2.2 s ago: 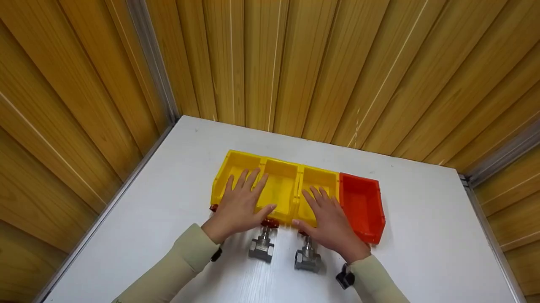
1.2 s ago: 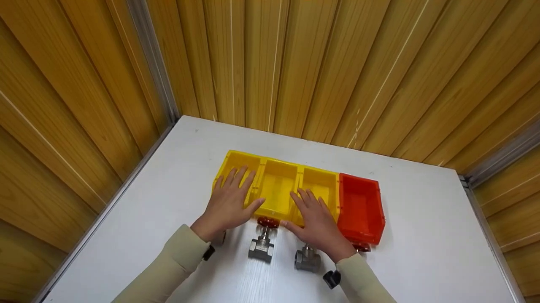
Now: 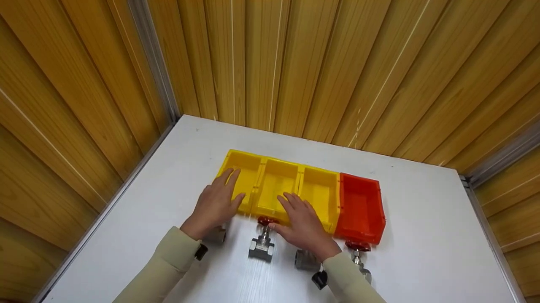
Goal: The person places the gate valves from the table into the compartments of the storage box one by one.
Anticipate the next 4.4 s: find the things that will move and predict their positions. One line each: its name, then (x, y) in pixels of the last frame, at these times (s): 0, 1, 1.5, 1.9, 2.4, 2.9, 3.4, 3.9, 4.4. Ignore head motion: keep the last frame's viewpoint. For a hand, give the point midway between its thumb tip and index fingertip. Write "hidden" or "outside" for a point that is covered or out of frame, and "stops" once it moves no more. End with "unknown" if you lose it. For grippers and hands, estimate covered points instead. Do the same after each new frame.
left hand: (246, 185) (234, 183) (231, 184) (230, 185) (227, 184) (223, 186) stops
right hand: (278, 213) (263, 216) (257, 218) (248, 220) (242, 222) (237, 225) (229, 227) unknown

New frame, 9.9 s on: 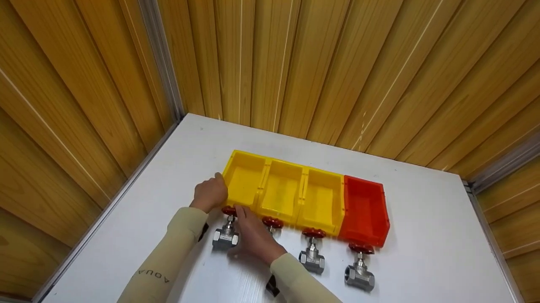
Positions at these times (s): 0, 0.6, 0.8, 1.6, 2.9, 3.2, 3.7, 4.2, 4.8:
steel gate valve with red handwheel: (228, 229) (231, 220) (232, 218) (236, 207) (242, 192) (242, 190) (242, 187) (243, 182) (243, 181)
right hand: (235, 231) (238, 223) (239, 220) (243, 208) (248, 193) (249, 191) (249, 189) (251, 184) (250, 183)

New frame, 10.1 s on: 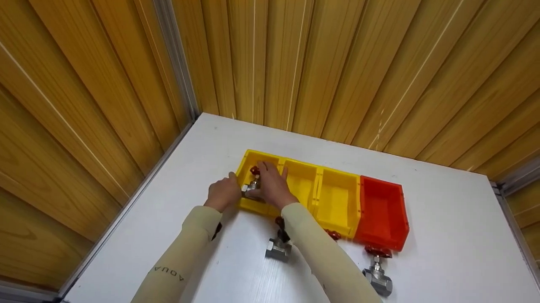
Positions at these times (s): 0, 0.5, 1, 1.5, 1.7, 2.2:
right hand: (257, 178) (259, 178) (262, 177) (265, 179) (267, 179) (269, 181)

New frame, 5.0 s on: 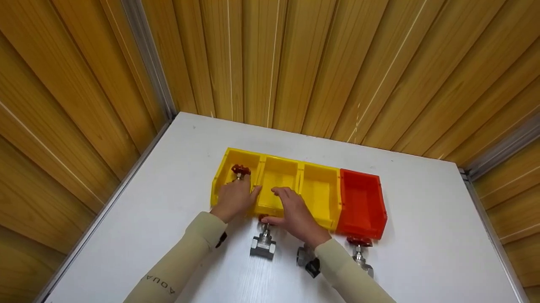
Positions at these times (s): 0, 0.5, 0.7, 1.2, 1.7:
right hand: (270, 207) (271, 216) (272, 220) (271, 230) (271, 234)

